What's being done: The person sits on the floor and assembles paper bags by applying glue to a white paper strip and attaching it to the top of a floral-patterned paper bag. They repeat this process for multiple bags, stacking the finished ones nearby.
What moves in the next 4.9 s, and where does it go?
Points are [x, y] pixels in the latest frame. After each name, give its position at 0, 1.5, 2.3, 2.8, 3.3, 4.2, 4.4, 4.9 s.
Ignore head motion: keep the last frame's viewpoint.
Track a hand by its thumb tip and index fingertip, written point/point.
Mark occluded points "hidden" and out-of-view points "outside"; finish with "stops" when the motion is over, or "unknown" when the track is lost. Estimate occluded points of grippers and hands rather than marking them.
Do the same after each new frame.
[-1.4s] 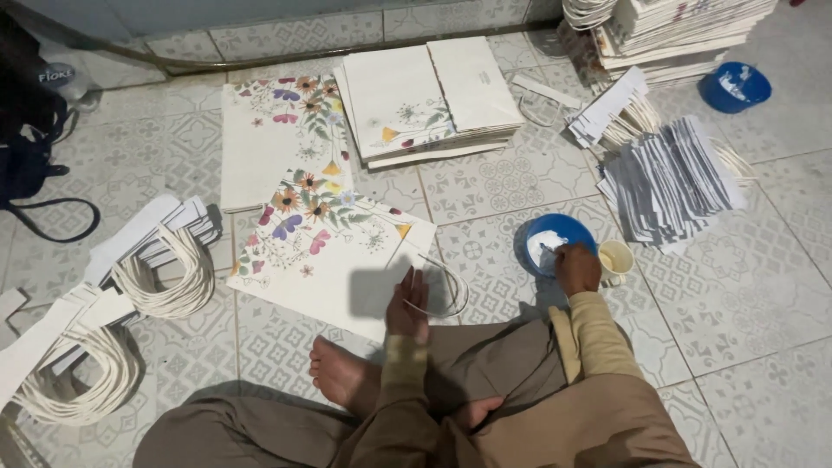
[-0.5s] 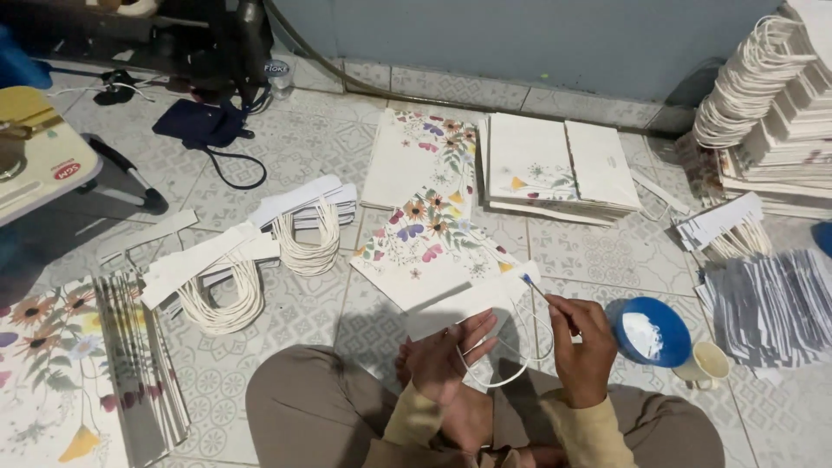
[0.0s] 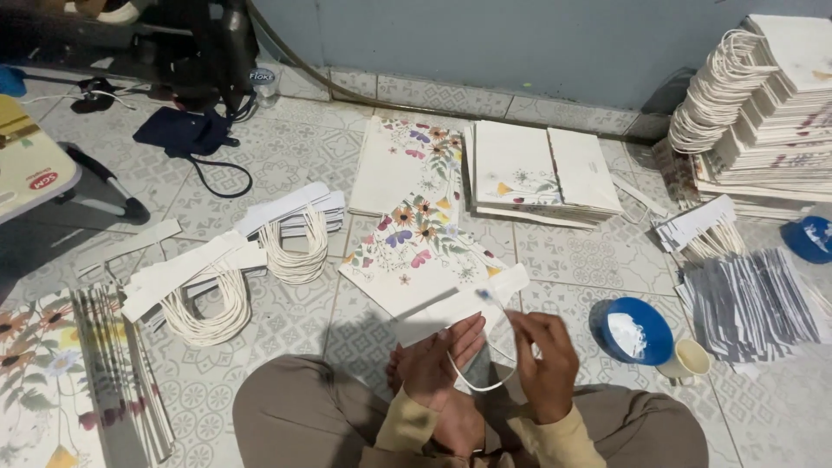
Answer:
small blue-tipped glue brush: [498, 306] [532, 293] [529, 304] [487, 324] [507, 315] [507, 322] [491, 330] [516, 320]
right hand: [515, 331]/[513, 312] [546, 325]/[543, 303] [541, 339]/[537, 315] [505, 357]/[498, 332] [523, 347]/[517, 323] [524, 353]/[519, 331] [513, 359]/[504, 337] [531, 350]/[526, 326]

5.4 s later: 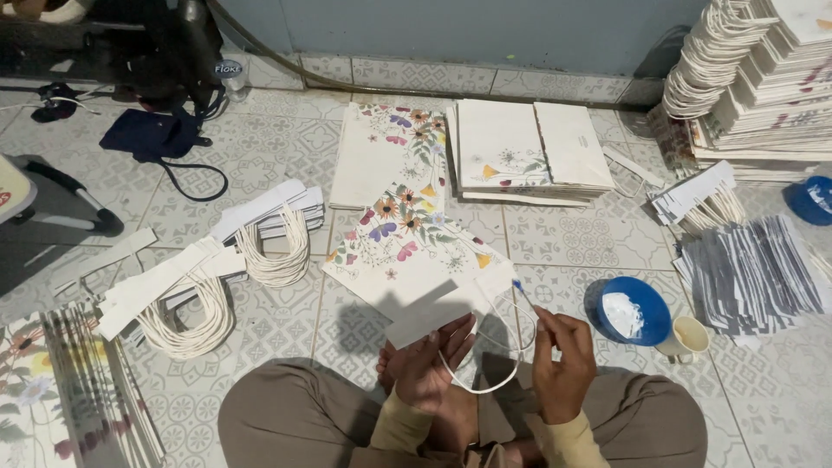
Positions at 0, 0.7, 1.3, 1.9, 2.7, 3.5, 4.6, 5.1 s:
white paper strip with cord handle: [450, 307] [451, 304] [459, 313] [490, 296] [510, 293] stops
small blue-tipped glue brush: [528, 299] [488, 326] [623, 316] [648, 297] [489, 323] [489, 320] [515, 311] [545, 305]
left hand: [436, 335]/[452, 314] [434, 336]/[442, 310] [448, 334]/[460, 317] [469, 315]/[489, 311] [493, 327]/[515, 312] [484, 331]/[508, 318] [482, 329]/[500, 332] [479, 329]/[485, 339]
right hand: [538, 326]/[538, 308] [511, 354]/[500, 334] [627, 321]/[621, 318] [653, 317]/[655, 308] [509, 349]/[506, 330] [507, 351]/[505, 332] [528, 341]/[526, 321] [555, 333]/[557, 317]

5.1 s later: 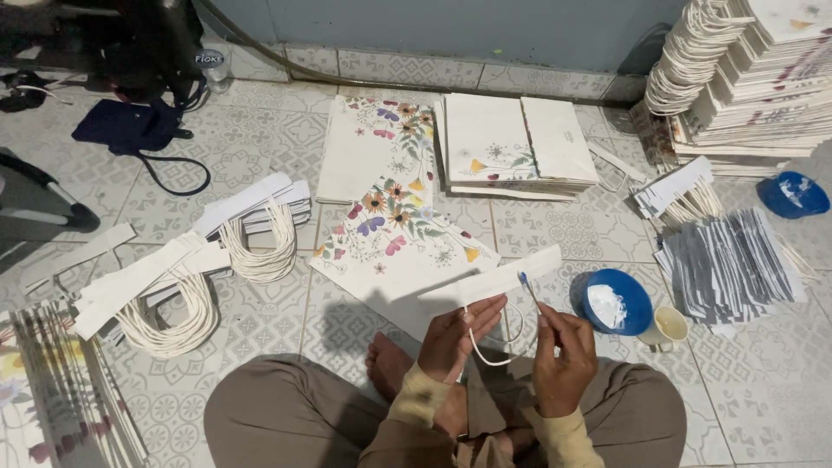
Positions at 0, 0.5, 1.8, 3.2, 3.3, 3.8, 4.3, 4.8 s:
small blue-tipped glue brush: [532, 294] [486, 311] [483, 308] [488, 313] [505, 306] [512, 301] [546, 287] [508, 303]
left hand: [468, 319]/[474, 328] [468, 316]/[489, 303] [465, 316]/[486, 308] [468, 316]/[485, 315] [467, 318]/[486, 308] stops
right hand: [542, 321]/[543, 305] [507, 345]/[504, 322] [500, 339]/[499, 319] [518, 334]/[508, 317] [533, 331]/[524, 311] [542, 315]/[529, 301] [573, 313]/[565, 294] [534, 326]/[527, 308]

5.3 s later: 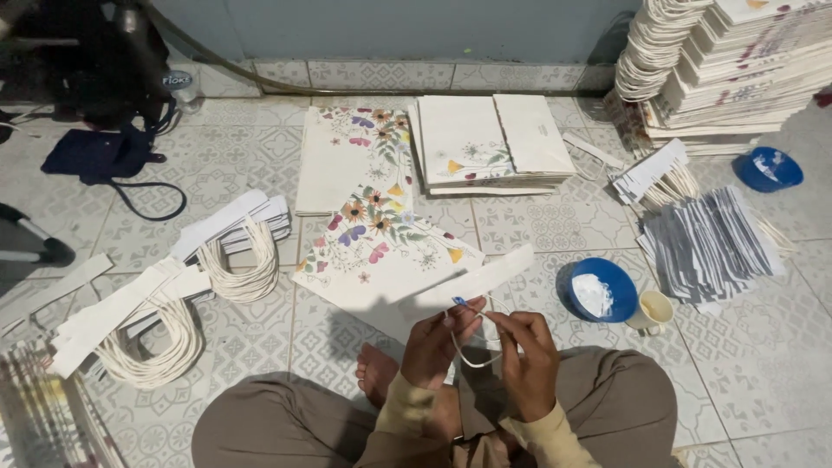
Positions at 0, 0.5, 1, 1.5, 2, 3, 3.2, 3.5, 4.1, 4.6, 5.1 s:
white paper strip with cord handle: [472, 283] [461, 288] [466, 285] [487, 288] [488, 289] [476, 282] [478, 285] [472, 281] [469, 281] [469, 283] [449, 272]
small blue-tipped glue brush: [473, 309] [597, 298] [594, 296] [559, 295] [447, 312] [460, 297] [432, 305] [459, 293] [457, 298] [452, 306] [604, 296]
left hand: [451, 319]/[469, 308] [436, 317]/[440, 309] [435, 314]/[439, 309] [468, 317]/[475, 309] [470, 324]/[477, 311] [461, 320]/[462, 305] [461, 323]/[467, 310] [455, 320]/[457, 300] [455, 317]/[457, 301] [454, 318]/[467, 304] [420, 310]/[424, 301]
right hand: [500, 333]/[491, 315] [611, 303]/[609, 300] [604, 299]/[598, 295] [573, 318]/[567, 307] [474, 337]/[465, 319] [485, 327]/[476, 306] [461, 334]/[447, 313] [487, 322]/[476, 302] [487, 326]/[478, 308] [482, 328]/[472, 311] [621, 301]/[614, 300]

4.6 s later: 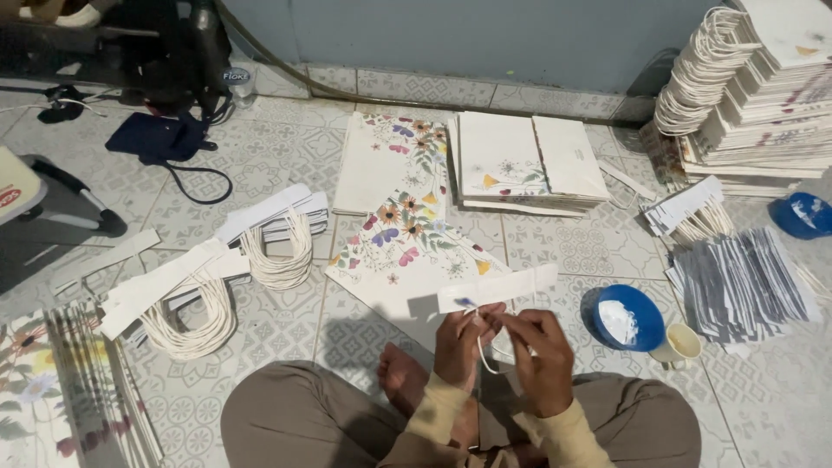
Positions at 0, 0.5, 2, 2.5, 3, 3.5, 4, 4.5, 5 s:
white paper strip with cord handle: [498, 289] [477, 277] [494, 283] [489, 280] [485, 279] stops
small blue-tipped glue brush: [481, 308] [627, 317] [478, 309] [479, 306] [484, 301] [481, 303] [456, 310] [475, 296] [440, 301]
left hand: [480, 321]/[494, 309] [447, 311]/[450, 303] [482, 323]/[486, 306] [477, 321]/[480, 301] [471, 320]/[474, 309] [473, 317]/[477, 307] [469, 322]/[473, 304] [464, 318]/[466, 303] [467, 319]/[471, 308]
right hand: [509, 333]/[500, 314] [644, 324]/[637, 323] [505, 330]/[496, 313] [505, 330]/[500, 313] [509, 327]/[503, 309] [510, 327]/[503, 308] [487, 330]/[476, 313] [496, 323]/[492, 306] [466, 323]/[459, 305]

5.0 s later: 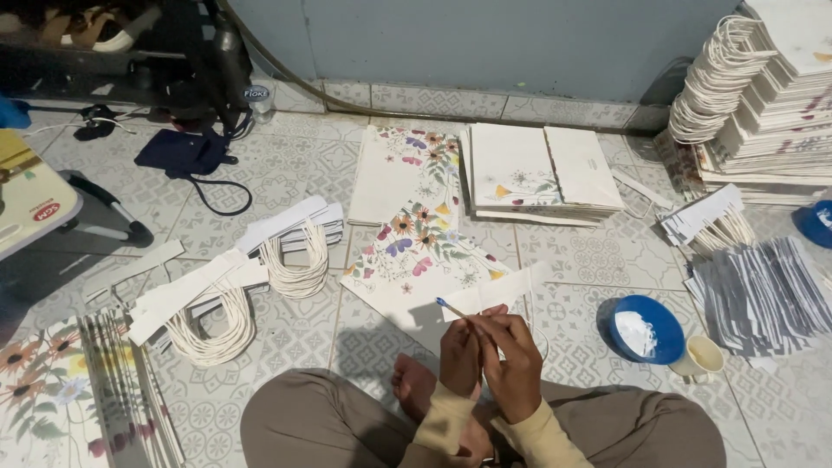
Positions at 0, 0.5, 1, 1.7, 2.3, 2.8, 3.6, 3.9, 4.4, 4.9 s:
white paper strip with cord handle: [495, 291] [498, 292] [524, 297] [603, 293] [611, 274] [508, 347] [499, 327] [490, 328] [489, 325] [481, 329]
small blue-tipped glue brush: [455, 311] [656, 332] [653, 345] stops
left hand: [482, 330]/[487, 319] [480, 325]/[480, 316] [487, 328]/[485, 316] [485, 375]/[486, 340] [470, 337]/[469, 318] [463, 332]/[465, 319] [455, 334]/[457, 323] [453, 330]/[456, 319] [451, 321]/[454, 314] [449, 323]/[450, 312]
right hand: [481, 334]/[473, 316] [674, 343]/[669, 334] [558, 335]/[537, 334] [609, 310]/[594, 314] [625, 309]/[607, 306] [556, 377]/[546, 374] [539, 340]/[552, 348] [531, 338]/[538, 348] [531, 334]/[538, 346] [528, 325]/[531, 334]

